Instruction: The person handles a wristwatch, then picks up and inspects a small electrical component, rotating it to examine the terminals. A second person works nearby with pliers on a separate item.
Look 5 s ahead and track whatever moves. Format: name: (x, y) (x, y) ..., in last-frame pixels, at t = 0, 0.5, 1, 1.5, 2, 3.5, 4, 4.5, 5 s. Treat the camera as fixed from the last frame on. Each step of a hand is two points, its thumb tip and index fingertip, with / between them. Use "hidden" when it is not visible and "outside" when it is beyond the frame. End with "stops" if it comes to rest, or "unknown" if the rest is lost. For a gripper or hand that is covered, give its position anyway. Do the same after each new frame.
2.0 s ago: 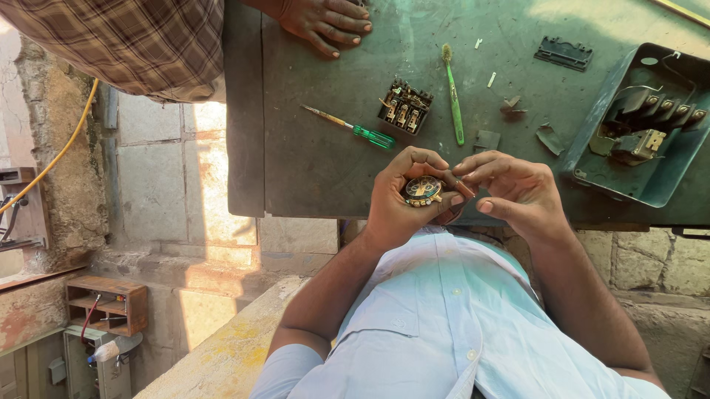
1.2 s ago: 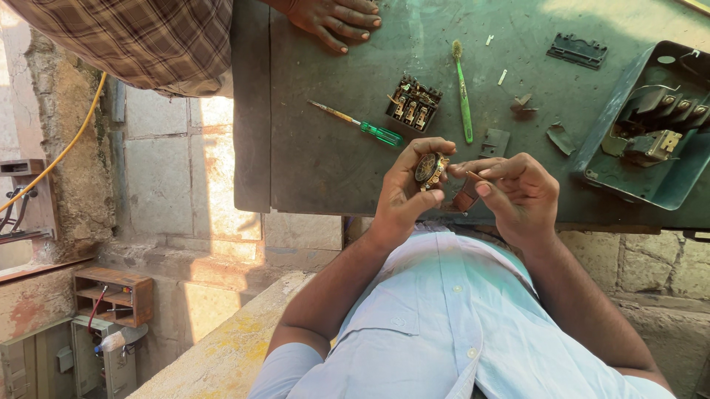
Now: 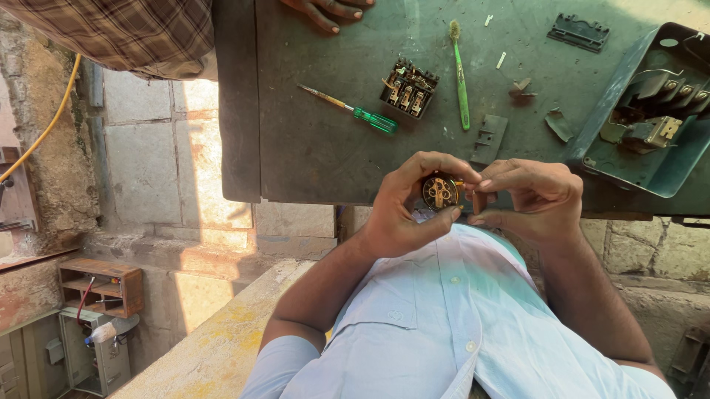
wristwatch with brown leather strap: (440, 193) (445, 197) (452, 185) (447, 190) (461, 253) (474, 258) (462, 254) (456, 236) (451, 233)
left hand: (454, 211)/(460, 171) (443, 222)/(453, 189) (458, 208)/(444, 172) (457, 223)/(437, 189) (473, 296)/(452, 240) (486, 301)/(470, 254) (462, 281)/(460, 254) (456, 263)/(451, 238) (440, 254)/(438, 251)
right hand: (476, 222)/(483, 187) (474, 222)/(481, 194) (478, 206)/(490, 181) (525, 214)/(529, 186) (532, 297)/(543, 254) (521, 285)/(531, 247) (507, 286)/(519, 254) (486, 258)/(499, 224) (475, 259)/(494, 240)

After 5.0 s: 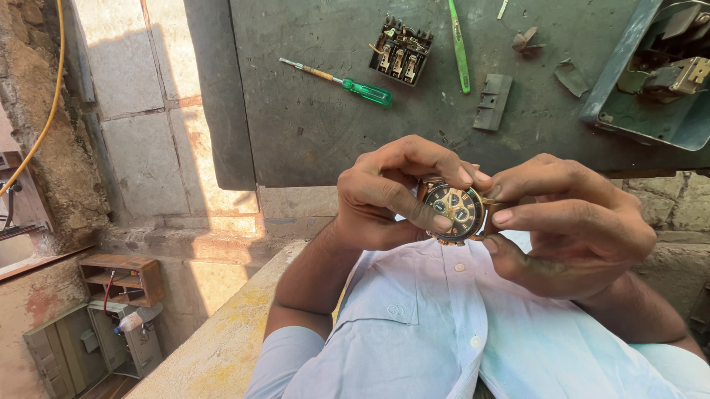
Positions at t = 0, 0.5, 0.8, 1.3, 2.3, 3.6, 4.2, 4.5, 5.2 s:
wristwatch with brown leather strap: (454, 211) (446, 209) (440, 204) (441, 203) (448, 210) (451, 222) (445, 222) (445, 220) (450, 231)
left hand: (443, 234)/(440, 231) (434, 233)/(433, 233) (422, 229)/(424, 230) (440, 250)/(441, 215) (442, 251)/(436, 204) (446, 252)/(439, 220) (441, 251)/(427, 219) (439, 250)/(427, 217) (446, 258)/(435, 230)
right hand: (481, 236)/(500, 215) (473, 234)/(493, 216) (472, 225)/(487, 209) (479, 225)/(494, 200) (483, 232)/(498, 205) (482, 243)/(490, 220) (477, 237)/(482, 214) (473, 238)/(478, 212) (479, 256)/(486, 232)

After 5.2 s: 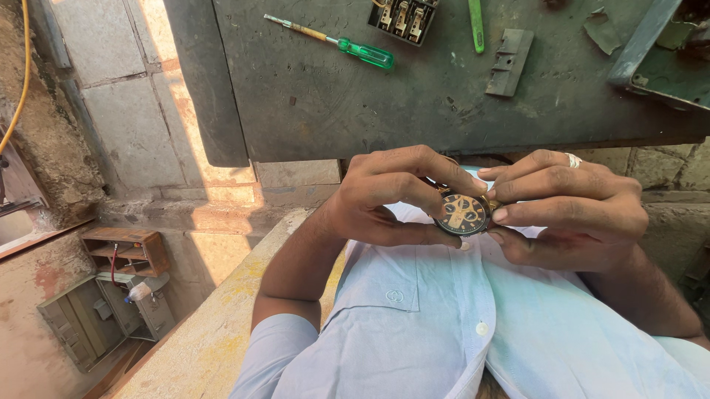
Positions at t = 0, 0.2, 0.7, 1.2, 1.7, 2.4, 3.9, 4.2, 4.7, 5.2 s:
wristwatch with brown leather strap: (461, 214) (462, 218) (460, 222) (456, 214) (456, 209) (464, 213) (448, 241) (447, 245) (445, 235) (445, 224)
left hand: (456, 243)/(445, 215) (456, 249)/(445, 221) (453, 253)/(440, 227) (447, 248)/(432, 213) (451, 246)/(430, 206) (458, 248)/(441, 215) (429, 261)/(408, 236) (423, 266)/(403, 239) (433, 263)/(415, 230) (435, 257)/(410, 215)
right hand: (492, 239)/(501, 215) (491, 237)/(502, 215) (490, 237)/(497, 220) (485, 236)/(490, 210) (484, 234)/(496, 198) (498, 232)/(500, 214) (484, 259)/(495, 228) (483, 269)/(494, 239) (477, 264)/(497, 222) (475, 262)/(496, 221)

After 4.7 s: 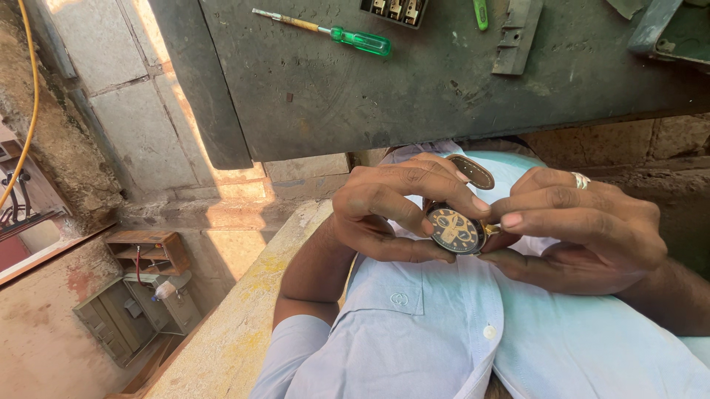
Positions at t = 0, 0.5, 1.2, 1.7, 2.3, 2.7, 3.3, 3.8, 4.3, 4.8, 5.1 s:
wristwatch with brown leather strap: (455, 231) (454, 219) (444, 95) (476, 109) (535, 123) (631, 121) (556, 171) (494, 185) (460, 207) (430, 216) (415, 233)
left hand: (444, 260)/(422, 228) (446, 253)/(416, 212) (436, 104)/(409, 81) (444, 116)/(437, 77) (497, 135)/(512, 80) (591, 130)/(633, 84) (647, 206)/(647, 194) (658, 209)/(692, 192) (585, 245)/(646, 251) (548, 264)/(611, 276) (539, 275)/(592, 288)
right hand: (491, 258)/(509, 215) (488, 255)/(509, 213) (526, 109)/(521, 89) (488, 145)/(485, 95) (542, 171)/(554, 87) (658, 68)/(618, 95) (547, 179)/(566, 145) (529, 151)/(505, 144) (499, 182)/(477, 174) (469, 182)/(461, 171) (450, 188)/(446, 174)

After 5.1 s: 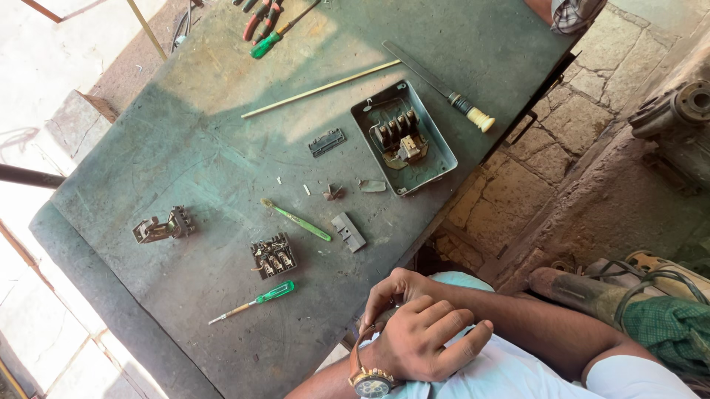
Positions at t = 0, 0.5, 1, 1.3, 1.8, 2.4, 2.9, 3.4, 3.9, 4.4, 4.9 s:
wristwatch with brown leather strap: (373, 385) (386, 362) (442, 293) (464, 272) (442, 288) (343, 244) (339, 237) (343, 225) (328, 238) (345, 233) (373, 222)
left hand: (469, 344)/(488, 326) (477, 330)/(495, 315) (528, 246)/(551, 225) (548, 219)/(565, 191) (521, 238)/(536, 211) (342, 157)/(342, 151) (338, 152)/(339, 154) (356, 137)/(357, 137) (308, 153)/(310, 159) (363, 154)/(361, 151) (415, 147)/(414, 145)
right hand: (381, 332)/(371, 325) (422, 324)/(415, 315) (462, 255)/(448, 250) (488, 239)/(450, 235) (461, 256)/(443, 261) (395, 243)/(389, 236) (388, 232)/(389, 230) (395, 229)/(380, 224) (376, 223)/(369, 221) (402, 242)/(379, 238) (387, 230)/(381, 221)

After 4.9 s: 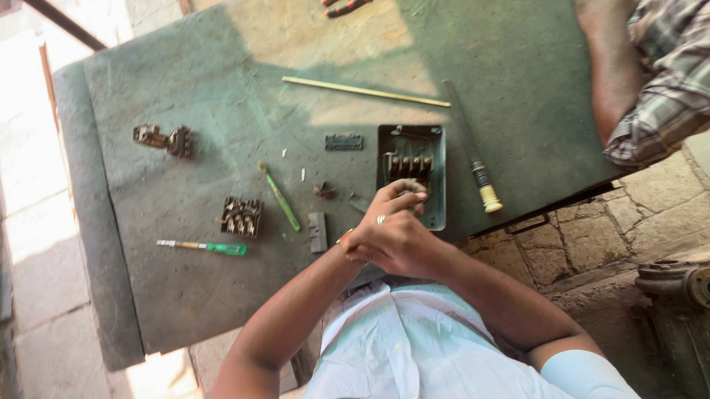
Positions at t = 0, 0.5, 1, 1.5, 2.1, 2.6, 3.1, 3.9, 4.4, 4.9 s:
wristwatch with brown leather strap: (346, 238) (369, 239) (367, 236) (366, 237) (356, 231) (342, 227) (336, 233) (256, 302) (219, 319) hidden
left hand: (422, 192)/(422, 189) (414, 189)/(426, 182) (408, 184)/(429, 176) (426, 170)/(443, 163) (428, 168)/(434, 160) (415, 215)/(415, 197) (411, 211)/(403, 199) (284, 223)/(281, 227) (211, 240)/(202, 240) unknown
right hand: (351, 253)/(350, 244) (378, 230)/(357, 223) (379, 236)/(357, 222) (376, 242)/(366, 231) (368, 244)/(365, 243) (359, 268)/(347, 251) (352, 250)/(318, 224) (480, 227)/(546, 201) (389, 241)/(377, 227) (350, 206)/(343, 180)

